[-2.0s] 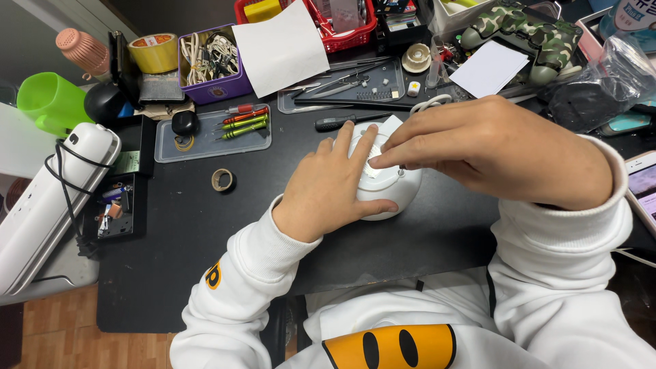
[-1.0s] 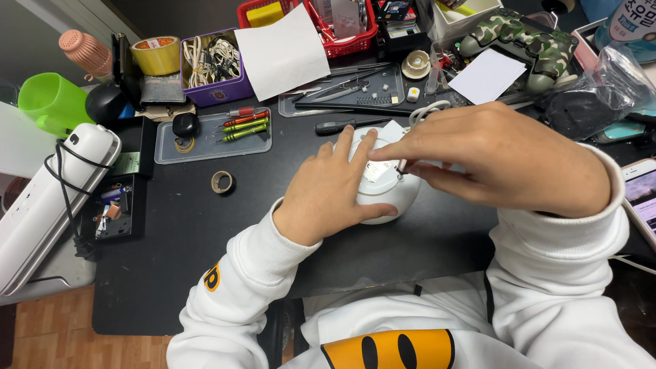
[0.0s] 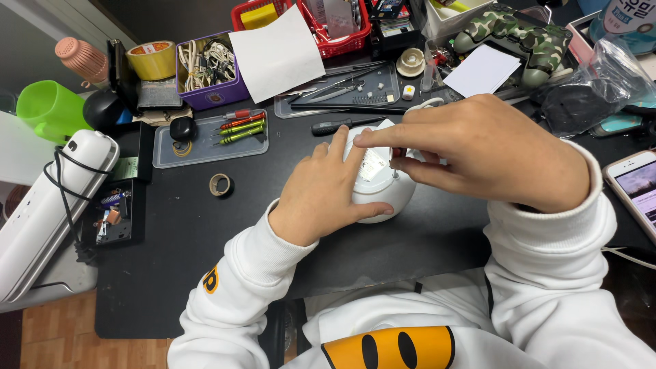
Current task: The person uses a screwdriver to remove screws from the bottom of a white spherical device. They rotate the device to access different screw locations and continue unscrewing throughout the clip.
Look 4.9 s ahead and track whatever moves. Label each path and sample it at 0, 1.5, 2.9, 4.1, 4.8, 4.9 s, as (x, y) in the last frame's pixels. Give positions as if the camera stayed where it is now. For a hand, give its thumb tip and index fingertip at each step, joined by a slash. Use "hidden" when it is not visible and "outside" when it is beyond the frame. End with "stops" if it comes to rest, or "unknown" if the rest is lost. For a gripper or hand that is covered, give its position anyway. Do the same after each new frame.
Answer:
white spherical device: (374, 175) (374, 175) (374, 181) (362, 185) (356, 186) (356, 186)
red-handled screwdriver: (398, 158) (402, 158) (403, 151) (390, 145) (377, 123) (377, 123)
left hand: (392, 210)/(367, 132) (392, 211)/(367, 132) (410, 211)/(358, 142) (402, 222)/(336, 152) (385, 232)/(323, 174) (384, 231)/(325, 177)
right hand: (401, 161)/(361, 143) (395, 179)/(386, 162) (389, 156)/(386, 151) (377, 150)/(378, 129) (362, 132)/(376, 110) (360, 132)/(376, 110)

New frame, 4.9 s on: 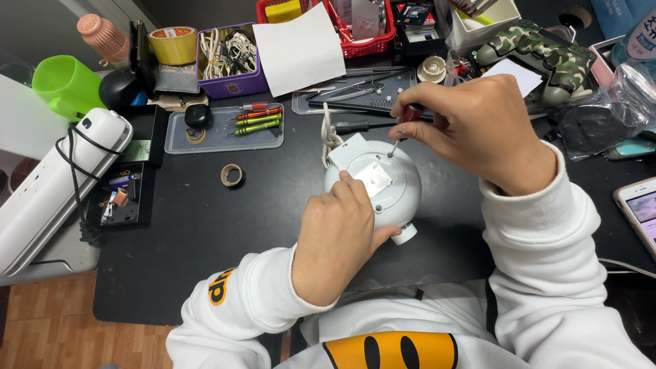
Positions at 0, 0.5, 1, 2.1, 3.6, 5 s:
red-handled screwdriver: (405, 125) (404, 124) (465, 84) (439, 184) stops
left hand: (397, 235)/(343, 175) (396, 230)/(346, 184) (378, 226)/(343, 159) (361, 221)/(337, 149) stops
right hand: (387, 133)/(405, 112) (381, 131)/(400, 111) (455, 42)/(450, 39) (400, 103)/(416, 100) (413, 118)/(403, 111) (399, 155)/(393, 155)

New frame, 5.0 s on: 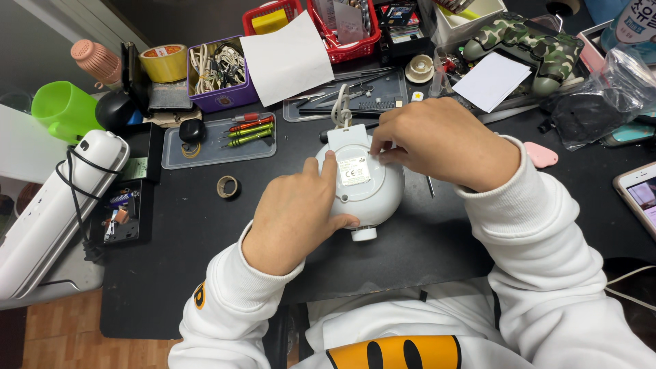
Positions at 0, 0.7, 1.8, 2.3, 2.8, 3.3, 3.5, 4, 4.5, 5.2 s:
small metal screw: hidden hidden hidden hidden hidden (381, 154) (386, 151) (392, 150) (398, 148) hidden
right hand: (388, 156)/(382, 156) (390, 146)/(391, 153) (384, 148)/(389, 147) (388, 150)/(386, 148) (383, 159)/(390, 154) (389, 154)/(390, 149) (399, 150)/(396, 147) (406, 151)/(404, 149) (413, 148)/(405, 148) (442, 116)/(438, 118)

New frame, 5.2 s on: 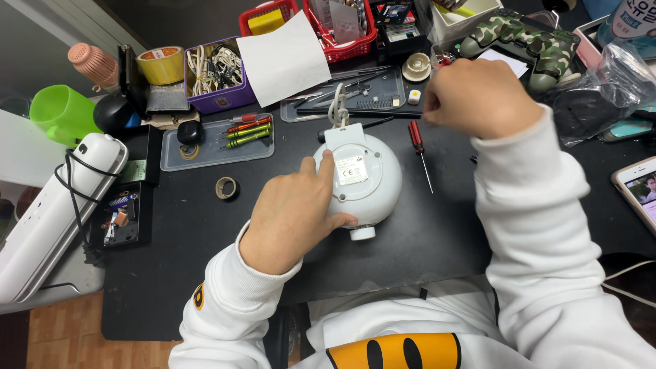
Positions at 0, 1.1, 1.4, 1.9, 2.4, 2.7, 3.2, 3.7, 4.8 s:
red-handled screwdriver: (419, 152) (416, 97) (411, 105) (380, 121) (379, 129) (386, 123) (379, 125) (379, 132) (375, 132)
right hand: (438, 114)/(435, 116) (412, 99)/(426, 96) (406, 106)/(409, 93) (368, 129)/(375, 112) (365, 147)/(383, 118) (382, 133)/(375, 116) (372, 137)/(367, 120) (381, 142)/(356, 125) (383, 130)/(347, 122)

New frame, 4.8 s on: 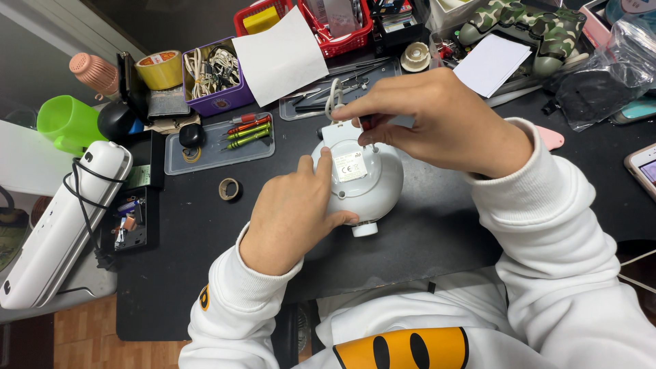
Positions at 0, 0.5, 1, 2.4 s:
right hand: (377, 125)/(338, 119) (363, 130)/(337, 119) (376, 135)/(347, 128) (352, 148)/(335, 121)

